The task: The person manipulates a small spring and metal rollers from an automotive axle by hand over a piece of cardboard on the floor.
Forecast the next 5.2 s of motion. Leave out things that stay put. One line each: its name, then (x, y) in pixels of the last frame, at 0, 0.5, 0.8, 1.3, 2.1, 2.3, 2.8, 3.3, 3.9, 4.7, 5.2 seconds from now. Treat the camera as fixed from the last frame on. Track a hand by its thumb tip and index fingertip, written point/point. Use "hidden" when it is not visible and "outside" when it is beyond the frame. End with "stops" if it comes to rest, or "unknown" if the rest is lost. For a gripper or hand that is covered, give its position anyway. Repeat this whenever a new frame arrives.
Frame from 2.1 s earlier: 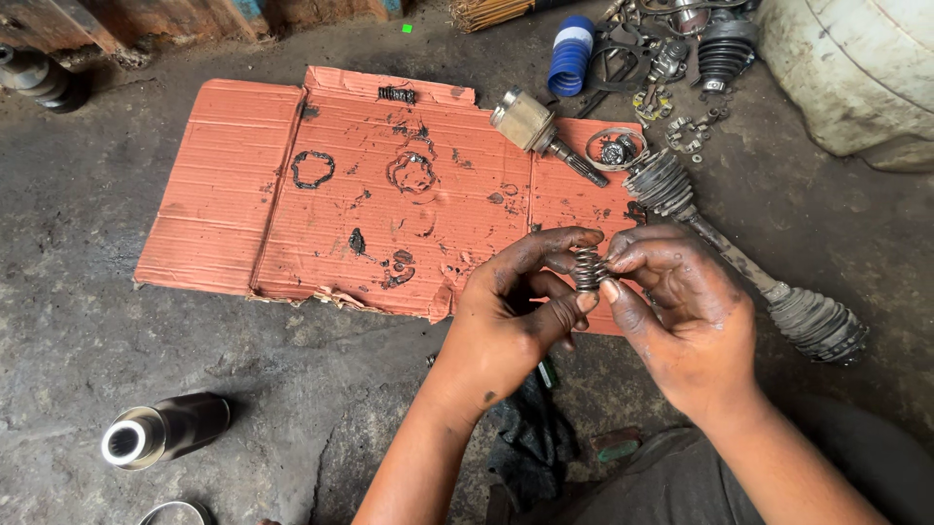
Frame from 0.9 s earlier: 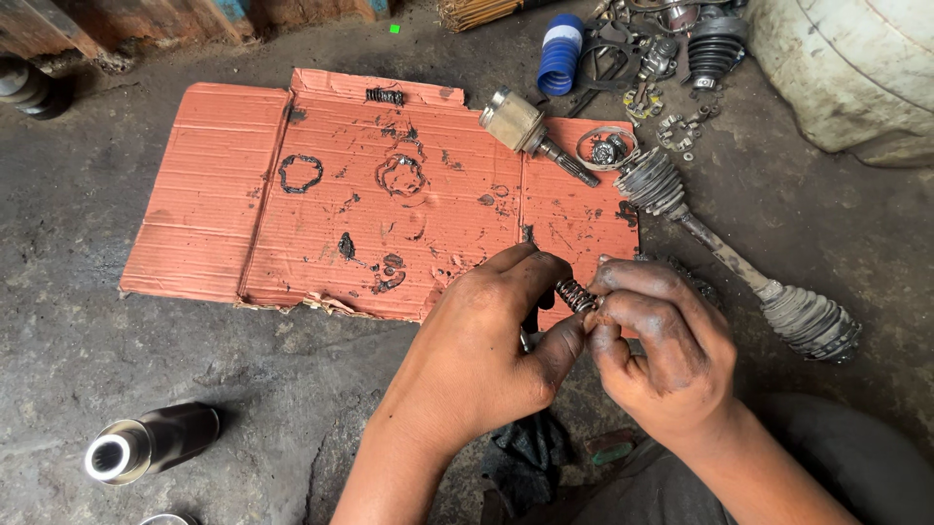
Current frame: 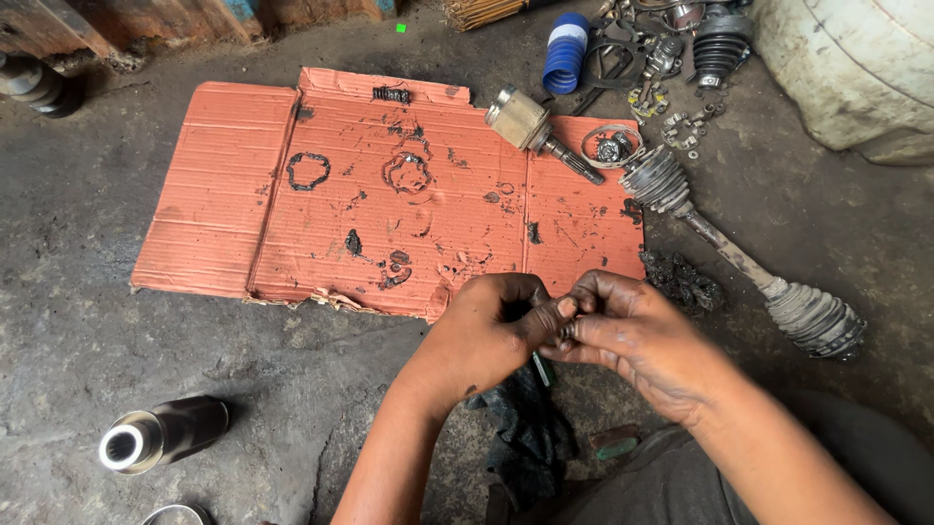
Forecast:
small metal coil spring: (565, 327) (568, 297) (569, 279) (564, 268) (578, 268) (581, 265) (598, 266) stops
left hand: (564, 315)/(545, 333) (567, 322)/(561, 306) (571, 299)/(567, 293) (568, 287)/(566, 292) (582, 286)/(575, 286) (579, 280)/(581, 278) (579, 262)/(600, 298) (577, 259)/(587, 295) (579, 291)/(565, 268) (568, 257)/(563, 253) (551, 303)/(580, 242)
right hand: (575, 328)/(576, 317) (591, 310)/(602, 288) (598, 296)/(599, 279) (585, 302)/(595, 264) (590, 294)/(605, 265) (594, 288)/(614, 266) (603, 281)/(625, 260) (604, 282)/(617, 252) (610, 285)/(627, 254) (608, 276)/(626, 256) (599, 281)/(609, 270)

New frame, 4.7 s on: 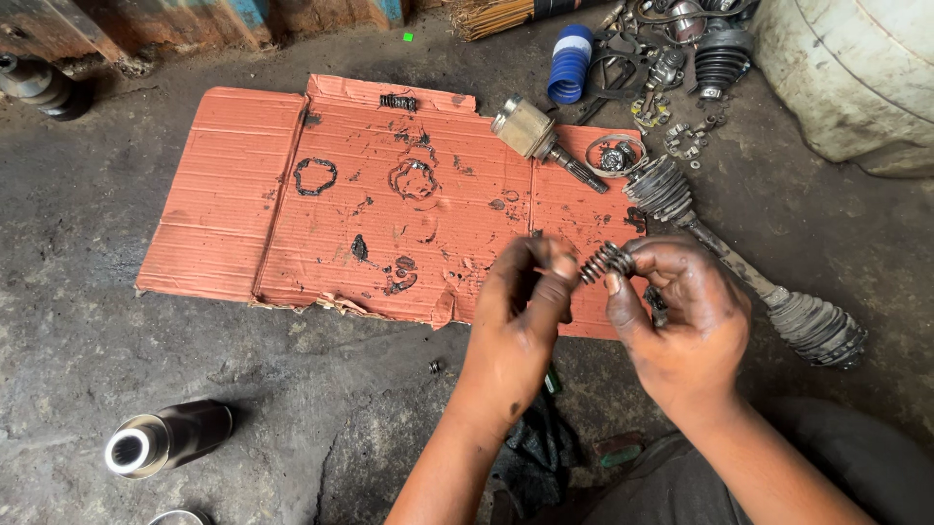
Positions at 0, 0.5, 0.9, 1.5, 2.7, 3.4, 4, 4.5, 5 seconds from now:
small metal coil spring: (604, 264) (607, 266) (586, 266) (586, 276) (649, 279) (649, 269) (652, 280) (655, 281) (639, 287)
left hand: (575, 262)/(570, 258) (558, 308)/(588, 248) (581, 283)/(591, 257) (591, 298)/(573, 283) (614, 261)/(621, 320) (598, 325)/(619, 269) (605, 320)/(617, 261) (621, 328)/(629, 265) (604, 334)/(614, 271)
right hand: (614, 281)/(631, 261) (604, 286)/(614, 275) (620, 278)/(589, 290) (605, 300)/(615, 274) (648, 301)/(688, 278) (646, 291)/(674, 267) (652, 305)/(685, 283) (668, 309)/(695, 292) (654, 312)/(682, 296)

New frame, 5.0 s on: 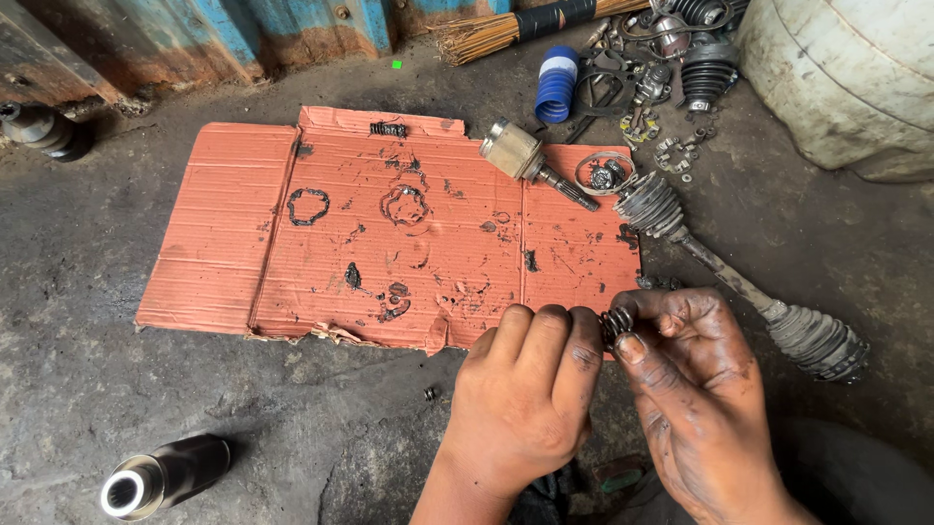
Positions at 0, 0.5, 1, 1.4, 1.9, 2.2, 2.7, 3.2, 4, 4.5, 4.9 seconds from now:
small metal coil spring: (616, 322) (613, 320) (603, 320) (602, 315) (591, 318) (585, 327) (575, 351) (586, 366) (584, 346) (575, 358) (543, 342)
left hand: (582, 373)/(587, 309) (595, 343)/(589, 319) (602, 337)/(595, 330) (600, 333)/(592, 328) (568, 354)/(563, 314) (556, 366)/(557, 329) (585, 379)/(584, 383) (590, 395)/(600, 408) (588, 371)/(584, 354) (582, 389)/(575, 382) (531, 366)/(538, 355)
right hand: (634, 346)/(661, 329) (629, 354)/(677, 333) (633, 338)/(611, 306) (630, 335)/(615, 305) (593, 351)/(579, 322) (598, 355)/(589, 311) (595, 378)/(580, 336) (613, 383)/(587, 341) (599, 372)/(595, 334) (592, 375)/(582, 346) (558, 362)/(556, 333)

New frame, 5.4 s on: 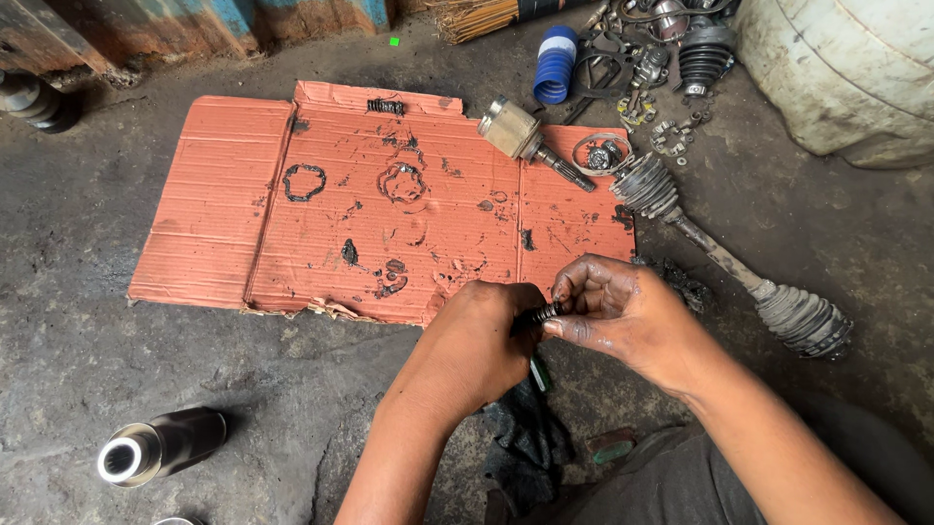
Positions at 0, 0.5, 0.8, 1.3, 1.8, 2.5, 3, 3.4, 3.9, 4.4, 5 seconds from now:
small metal coil spring: (541, 314) (547, 314) (557, 311) (562, 311) (573, 304) (558, 298) (553, 306) (557, 311) (564, 308) (570, 298) (567, 295)
left hand: (536, 335)/(536, 323) (534, 331)/(540, 322) (535, 330)/(543, 316) (534, 334)/(547, 314) (535, 333)/(558, 299) (548, 316)/(547, 299) (551, 325)/(535, 311) (556, 341)/(534, 326) (532, 343)/(538, 319) (539, 334)/(536, 317) (564, 326)/(535, 313)
right hand: (552, 332)/(556, 306) (552, 337)/(566, 316) (560, 335)/(575, 316) (563, 335)/(586, 317) (573, 328)/(590, 300) (580, 329)/(576, 285) (578, 328)/(564, 287) (579, 340)/(566, 291) (582, 332)/(573, 284) (597, 304)/(568, 288) (582, 318)/(574, 274)

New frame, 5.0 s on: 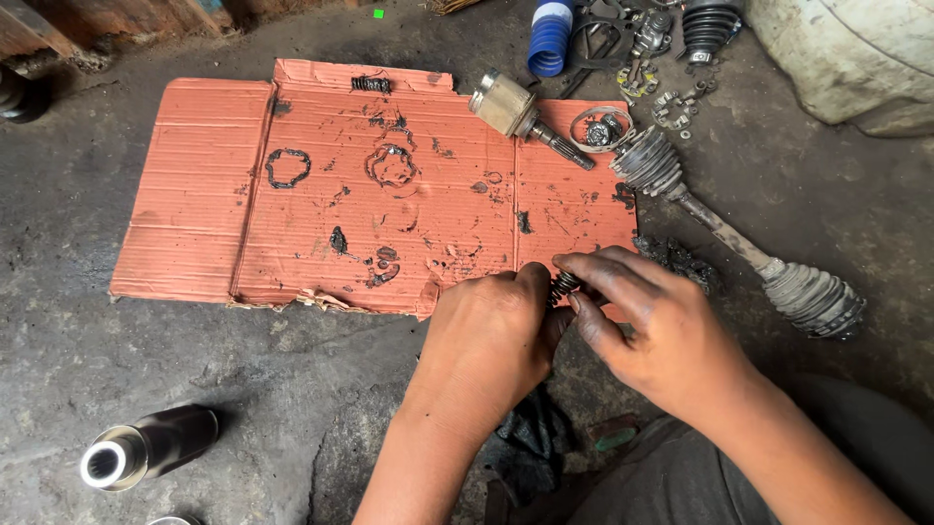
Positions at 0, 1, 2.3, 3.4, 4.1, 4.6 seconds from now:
small metal coil spring: (562, 286) (565, 291) hidden (570, 301) (563, 294) (542, 272)
left hand: (559, 318)/(528, 305) (535, 320)/(530, 305) (535, 331)/(537, 311) (562, 317)/(557, 290) (572, 321)/(551, 306) (545, 285)/(516, 288)
right hand: (578, 309)/(569, 263) (577, 313)/(566, 272) (582, 325)/(570, 274) (597, 315)/(565, 274) (606, 312)/(572, 259) (568, 294)/(573, 235)

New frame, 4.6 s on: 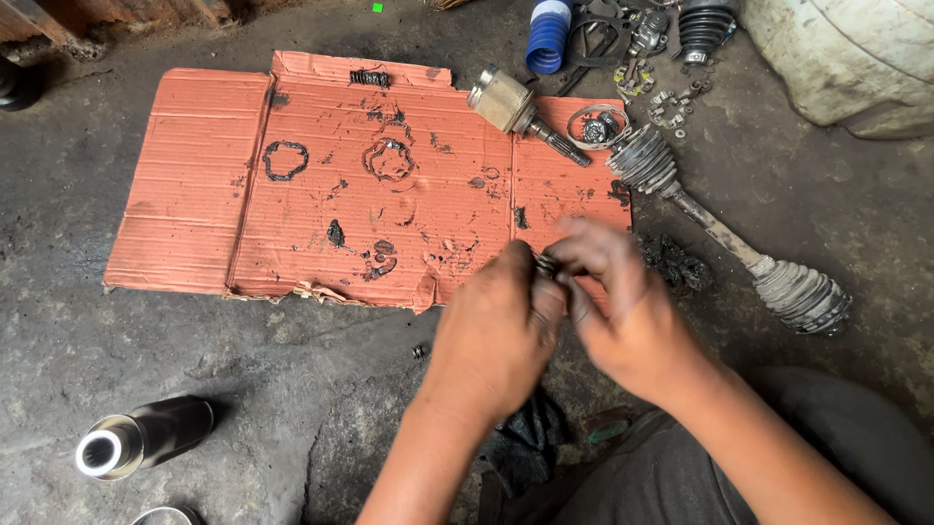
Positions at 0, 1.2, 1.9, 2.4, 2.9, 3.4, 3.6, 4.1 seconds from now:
small metal coil spring: (544, 265) (491, 237) (497, 238) (499, 236) (514, 238) (519, 240) (512, 241) (528, 257)
green-handled screwdriver: hidden (531, 279) (534, 276) (531, 279) (543, 269) (548, 267) (543, 260) (649, 259)
left hand: (548, 278)/(519, 281) (495, 251)/(486, 254) (499, 244)/(491, 249) (501, 252)/(501, 237) (521, 252)/(527, 255) (519, 253)/(516, 247) (512, 255)/(506, 264) (533, 266)/(518, 252)
right hand: (569, 288)/(575, 230) (544, 303)/(536, 290) (548, 300)/(536, 292) (547, 304)/(533, 295) (551, 290)/(536, 288) (560, 287)/(548, 282) (562, 276)/(551, 285) (657, 218)/(647, 226)

